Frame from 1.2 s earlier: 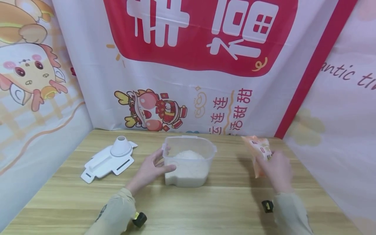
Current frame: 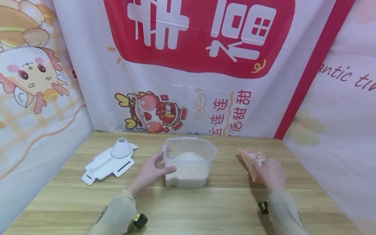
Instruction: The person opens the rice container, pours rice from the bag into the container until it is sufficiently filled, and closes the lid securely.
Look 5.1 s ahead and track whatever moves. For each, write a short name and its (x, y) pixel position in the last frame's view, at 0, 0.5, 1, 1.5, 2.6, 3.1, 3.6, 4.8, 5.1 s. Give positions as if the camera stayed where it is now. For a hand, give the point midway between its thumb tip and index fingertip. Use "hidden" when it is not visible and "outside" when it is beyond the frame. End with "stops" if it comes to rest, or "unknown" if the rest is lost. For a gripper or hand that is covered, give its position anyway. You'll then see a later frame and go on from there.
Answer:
left hand: (170, 156) (170, 157) (170, 156) (170, 156) (170, 156) (170, 156) (170, 156) (142, 149) (118, 145)
right hand: (256, 166) (256, 165) (256, 164) (256, 164) (233, 150) (208, 157) (199, 158) stops

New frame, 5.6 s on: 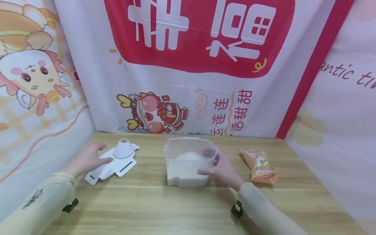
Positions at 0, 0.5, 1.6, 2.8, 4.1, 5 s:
white container lid with spout: (113, 163) (113, 163) (114, 162) (115, 163) (117, 159) (119, 153)
left hand: (107, 152) (110, 157) (109, 160) (110, 158) (111, 155) (113, 149)

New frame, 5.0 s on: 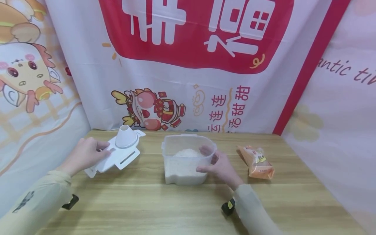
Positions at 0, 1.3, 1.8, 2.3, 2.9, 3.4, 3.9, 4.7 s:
white container lid with spout: (115, 153) (119, 146) (121, 145) (126, 142) (132, 139) (138, 137) (145, 137) (156, 139)
left hand: (108, 148) (109, 142) (112, 141) (117, 138) (122, 137) (127, 134) (133, 133) (145, 136)

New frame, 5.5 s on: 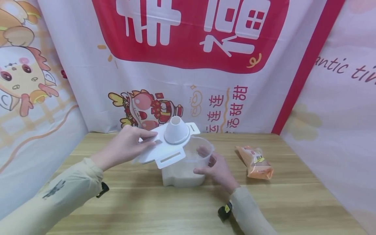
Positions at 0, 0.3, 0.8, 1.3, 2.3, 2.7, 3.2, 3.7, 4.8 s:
white container lid with spout: (166, 144) (172, 143) (182, 145) (185, 145) stops
left hand: (154, 140) (160, 140) (171, 141) (176, 141) (182, 140) (179, 140) (178, 141) stops
right hand: (195, 157) (194, 158) (194, 158) (195, 159) (195, 158) (196, 158) (196, 158) (197, 159) (208, 153)

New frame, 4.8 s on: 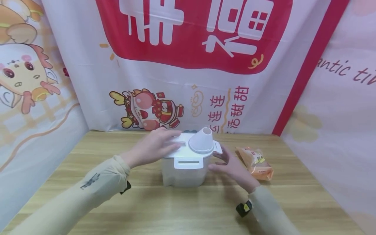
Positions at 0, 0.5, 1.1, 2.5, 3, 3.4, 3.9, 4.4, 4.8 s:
left hand: (178, 140) (167, 139) (169, 140) (173, 140) stops
right hand: (209, 153) (220, 142) (222, 142) (212, 149) (211, 150) (211, 149) (210, 150) stops

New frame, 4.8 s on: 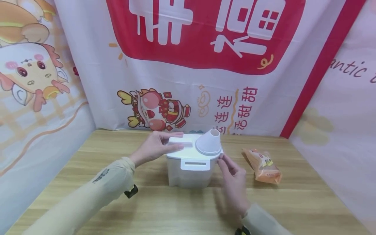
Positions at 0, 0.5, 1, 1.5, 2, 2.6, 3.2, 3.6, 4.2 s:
left hand: (180, 141) (169, 134) (155, 145) (158, 152) (162, 152) stops
right hand: (217, 154) (209, 145) stops

